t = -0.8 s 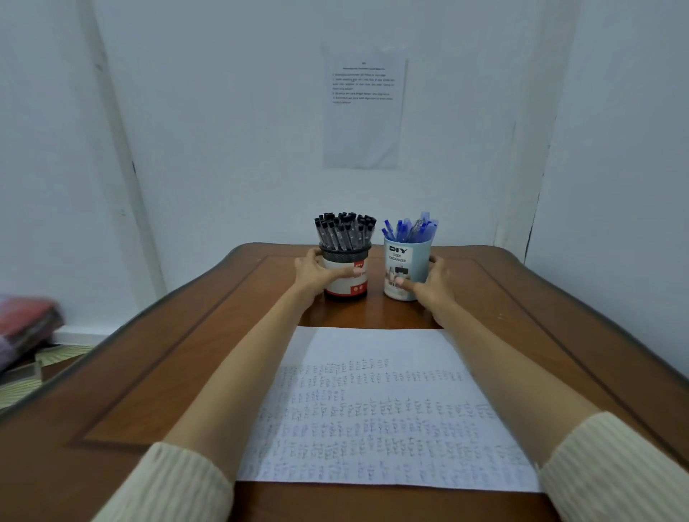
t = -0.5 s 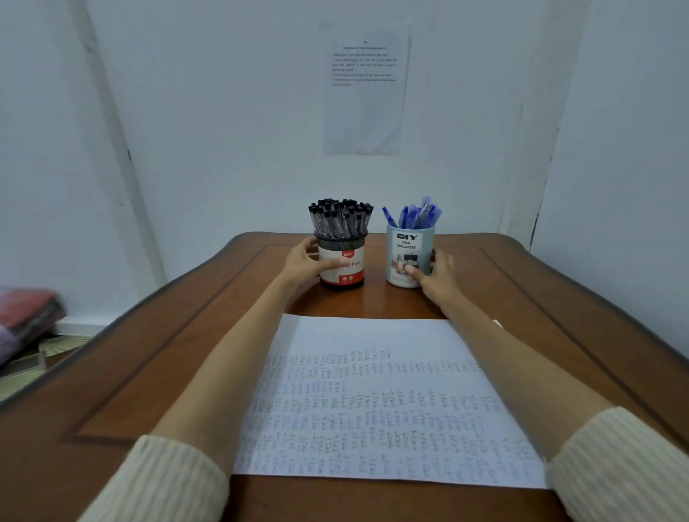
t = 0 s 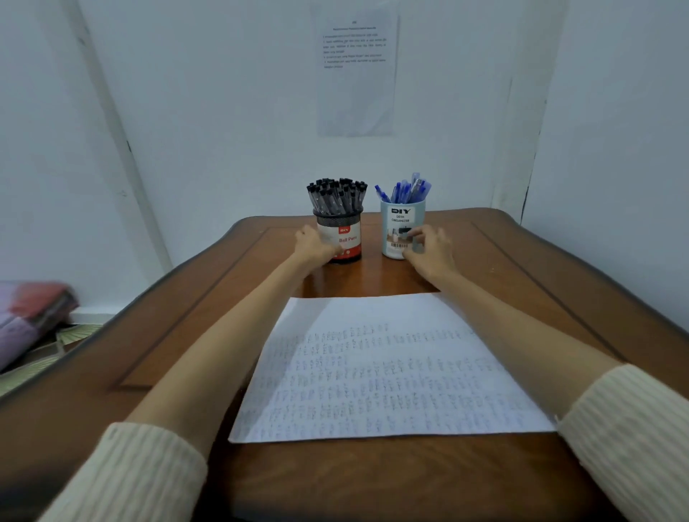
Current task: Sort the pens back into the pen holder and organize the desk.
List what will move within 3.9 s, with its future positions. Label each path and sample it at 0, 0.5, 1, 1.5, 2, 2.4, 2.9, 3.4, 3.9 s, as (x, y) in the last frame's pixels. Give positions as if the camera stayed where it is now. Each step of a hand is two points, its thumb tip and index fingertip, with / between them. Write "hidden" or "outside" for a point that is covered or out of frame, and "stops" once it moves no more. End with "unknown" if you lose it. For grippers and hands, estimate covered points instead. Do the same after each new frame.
black pen holder with red and white label, full of black pens: (339, 235) (339, 235) (339, 235) (339, 235) (339, 235) (339, 233) (339, 226) (350, 245) (350, 245)
light blue DIY pen holder with blue pens: (403, 228) (403, 228) (403, 228) (403, 228) (403, 228) (403, 226) (409, 212) (404, 223) (421, 237)
white sheet of paper with handwriting: (379, 361) (397, 341) (387, 321) (383, 323) (382, 328) stops
left hand: (342, 248)/(308, 229) (362, 262)/(358, 253) (390, 321)/(377, 299) (378, 294)/(351, 284) (359, 272)/(339, 263) (352, 234)/(312, 213) (362, 224)/(327, 208) (365, 250)/(336, 220) (367, 249)/(337, 221)
right hand: (404, 251)/(410, 235) (386, 323)/(364, 305) (409, 312)/(443, 300) (402, 287)/(411, 266) (397, 265)/(415, 249) (382, 234)/(419, 217) (395, 214)/(413, 212) (389, 228)/(414, 215) (403, 244)/(431, 224)

